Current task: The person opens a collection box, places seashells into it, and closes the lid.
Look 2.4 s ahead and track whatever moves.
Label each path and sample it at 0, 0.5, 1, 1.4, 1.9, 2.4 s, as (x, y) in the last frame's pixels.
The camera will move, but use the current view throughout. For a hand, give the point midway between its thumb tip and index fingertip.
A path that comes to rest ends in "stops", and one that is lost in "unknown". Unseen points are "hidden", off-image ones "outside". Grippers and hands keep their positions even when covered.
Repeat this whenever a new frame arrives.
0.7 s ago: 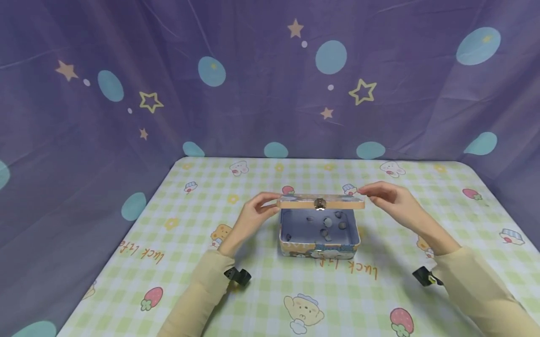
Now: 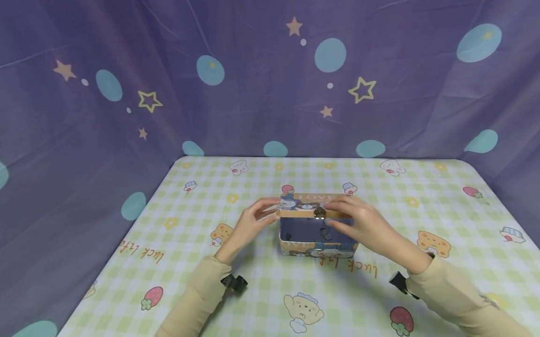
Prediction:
cartoon-printed tin box lid: (319, 205) (319, 209) (319, 214) (319, 216) (319, 217) hidden
left hand: (273, 209) (274, 219) (275, 229) (275, 234) (276, 237) unknown
right hand: (320, 217) (313, 226) (314, 243) (313, 249) (313, 255) unknown

